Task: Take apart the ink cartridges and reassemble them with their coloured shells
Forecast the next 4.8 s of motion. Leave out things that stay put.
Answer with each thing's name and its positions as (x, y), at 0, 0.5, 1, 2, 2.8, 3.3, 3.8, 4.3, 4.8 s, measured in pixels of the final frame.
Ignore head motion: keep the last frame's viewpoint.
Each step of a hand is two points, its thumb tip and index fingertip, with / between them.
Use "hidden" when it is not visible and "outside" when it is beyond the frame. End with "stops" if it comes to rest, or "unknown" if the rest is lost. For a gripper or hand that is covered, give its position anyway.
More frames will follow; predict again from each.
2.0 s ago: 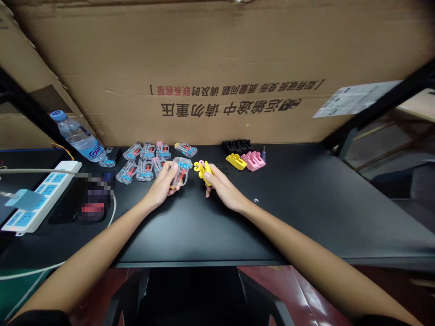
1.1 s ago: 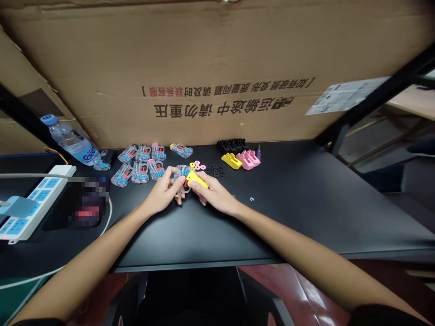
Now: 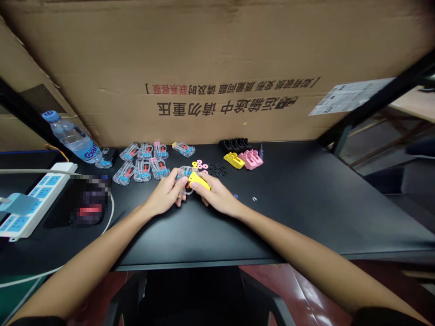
clear ink cartridge with blue gears: (184, 177) (187, 165) (187, 164) (195, 156) (190, 167) (185, 163) (209, 150) (203, 152) (205, 150)
yellow plastic shell: (198, 181) (201, 168) (196, 170) (203, 164) (198, 175) (193, 171) (215, 151) (208, 154) (210, 151)
left hand: (190, 177)/(185, 182) (186, 171)/(185, 174) (188, 176)/(186, 177) (188, 174)/(186, 172) (195, 185)/(192, 181) (193, 183)/(181, 187) (184, 189)/(180, 192) (191, 192)/(185, 196) (191, 192)/(184, 196)
right hand: (190, 182)/(189, 184) (200, 169)/(197, 170) (198, 173)/(195, 174) (199, 171)/(197, 166) (193, 180)/(192, 170) (194, 179)/(195, 179) (217, 153)/(216, 157) (213, 158)/(213, 155) (223, 167)/(205, 157)

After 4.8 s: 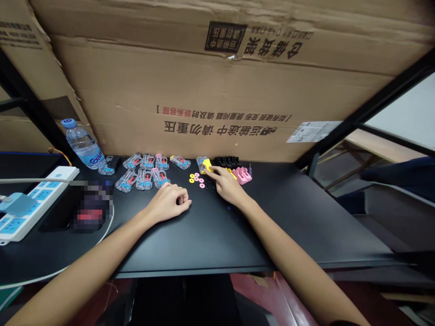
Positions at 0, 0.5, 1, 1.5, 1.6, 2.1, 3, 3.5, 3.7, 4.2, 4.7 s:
clear ink cartridge with blue gears: (181, 162) (179, 162) (179, 186) (188, 201) (188, 200) (187, 201) (184, 193) (179, 198) (176, 202) stops
yellow plastic shell: (232, 174) (232, 174) (232, 174) (229, 174) (229, 175) (228, 177) (221, 169) (197, 186) (192, 188) (186, 188) (182, 181)
left hand: (190, 202)/(183, 205) (182, 186)/(180, 193) (180, 192)/(184, 182) (186, 210)/(192, 197) (186, 210)/(192, 196) (188, 210)/(192, 200) (183, 189)/(184, 185) (179, 185)/(182, 183) (187, 187)/(188, 184) (187, 193)/(181, 193) (183, 182)/(179, 184)
right hand: (218, 181)/(202, 170) (190, 171)/(182, 164) (194, 181)/(184, 178) (233, 165)/(230, 168) (230, 165)/(231, 171) (225, 170)/(227, 173) (222, 164)/(221, 166) (196, 183)/(196, 183) (192, 186)/(191, 184) (195, 183)/(191, 179) (190, 194)/(188, 197)

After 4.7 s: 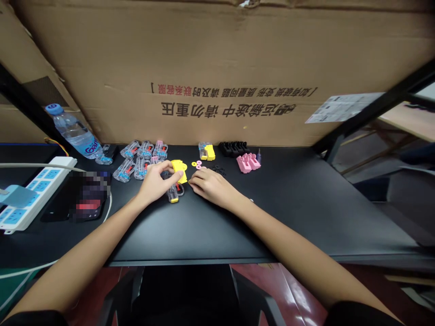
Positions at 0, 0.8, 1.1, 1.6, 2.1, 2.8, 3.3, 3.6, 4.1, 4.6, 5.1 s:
yellow plastic shell: (179, 170) (183, 176) (183, 176) (184, 175) (183, 177) (186, 177) (185, 178) (185, 179) (187, 181) (193, 181) (194, 173)
small yellow ring: (194, 164) (194, 164) (194, 164) (194, 164) (195, 168) (198, 174) (192, 173) (190, 175) hidden hidden hidden
left hand: (183, 171)/(178, 173) (186, 178)/(180, 178) (186, 180)/(180, 178) (186, 180)/(182, 176) (179, 180)/(184, 173) (182, 180)/(185, 174) (180, 176)/(188, 177) (181, 178)/(187, 179) (182, 179)/(189, 182) (187, 183)/(189, 178) (181, 175)/(181, 177)
right hand: (192, 183)/(190, 186) (188, 175)/(191, 177) (188, 174)/(190, 174) (192, 172)/(190, 175) (195, 176)/(187, 174) (197, 176)/(196, 177) (193, 174)/(190, 172) (190, 178)/(187, 176) (192, 180)/(190, 178) (196, 170)/(195, 168) (198, 171)/(195, 170)

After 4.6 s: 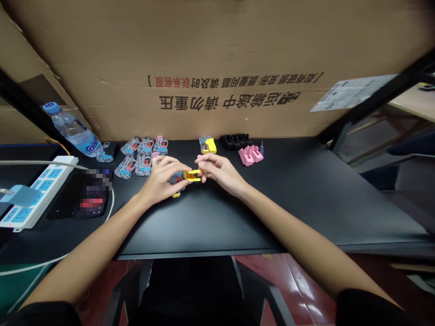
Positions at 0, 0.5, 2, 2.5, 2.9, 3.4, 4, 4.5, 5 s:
clear ink cartridge with blue gears: (177, 184) (177, 184) (187, 176) (181, 157) (183, 161) (183, 159) (186, 161) (179, 156) (183, 161)
yellow plastic shell: (194, 176) (195, 168) (203, 167) (204, 167) (203, 168) (202, 169) (205, 170) (203, 165) (201, 169)
left hand: (188, 178)/(189, 173) (181, 170)/(182, 172) (187, 183)/(187, 177) (184, 168)/(177, 165) (187, 169)/(182, 165) (188, 168)/(183, 164) (189, 170)/(184, 165) (183, 163)/(180, 162) (189, 170)/(184, 165)
right hand: (197, 164)/(195, 163) (198, 165)/(196, 165) (199, 173)/(191, 167) (199, 157)/(200, 167) (199, 158)/(197, 170) (194, 165)/(197, 172) (200, 157)/(201, 174) (195, 171)/(194, 159) (195, 175)/(192, 158)

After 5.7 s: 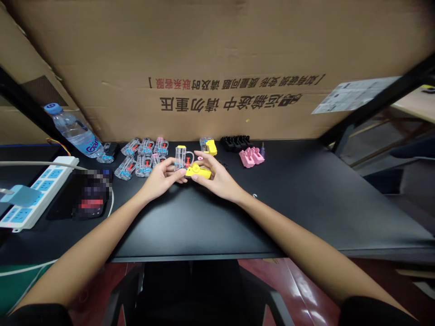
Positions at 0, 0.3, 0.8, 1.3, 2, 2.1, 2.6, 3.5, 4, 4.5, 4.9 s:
clear ink cartridge with blue gears: (184, 160) (184, 160) (185, 162) (179, 156) (190, 175) (189, 180) (189, 165) (187, 165) (188, 171) (187, 165) (187, 166)
yellow plastic shell: (198, 171) (197, 172) (197, 173) (194, 165) (199, 174) (198, 175) (197, 174) (194, 173) (196, 180) (195, 173) (195, 174)
left hand: (188, 171)/(184, 166) (188, 172)/(184, 166) (189, 175)/(185, 167) (184, 165)/(183, 163) (184, 173)/(191, 157) (185, 177)/(192, 164) (193, 174)/(185, 184) (192, 172)/(184, 180) (193, 177)/(184, 187) (193, 173)/(182, 183) (191, 174)/(182, 183)
right hand: (192, 177)/(190, 157) (190, 176)/(191, 177) (189, 176)/(192, 179) (194, 167)/(195, 167) (197, 160)/(200, 172) (196, 160)/(199, 175) (192, 171)/(193, 180) (190, 170)/(192, 178) (192, 177)/(193, 185) (191, 172)/(191, 180) (192, 172)/(193, 181)

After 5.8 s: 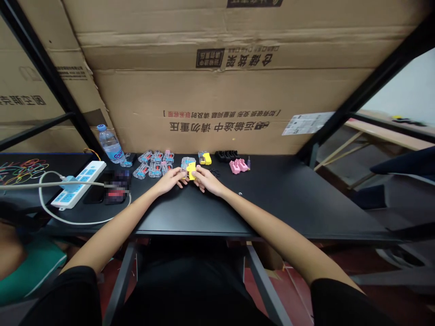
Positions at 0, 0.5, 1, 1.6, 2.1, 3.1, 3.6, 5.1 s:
left hand: (189, 173)/(186, 178) (189, 174)/(184, 179) (190, 173)/(186, 179) (184, 167)/(181, 174) (188, 176)/(184, 163) (190, 177)/(189, 172) (189, 174)/(185, 175) (184, 177)/(186, 179)
right hand: (190, 172)/(194, 177) (190, 173)/(194, 176) (191, 170)/(197, 176) (199, 165)/(201, 172) (195, 164)/(203, 173) (189, 173)/(190, 174) (192, 172)/(194, 174) (190, 182)/(184, 178)

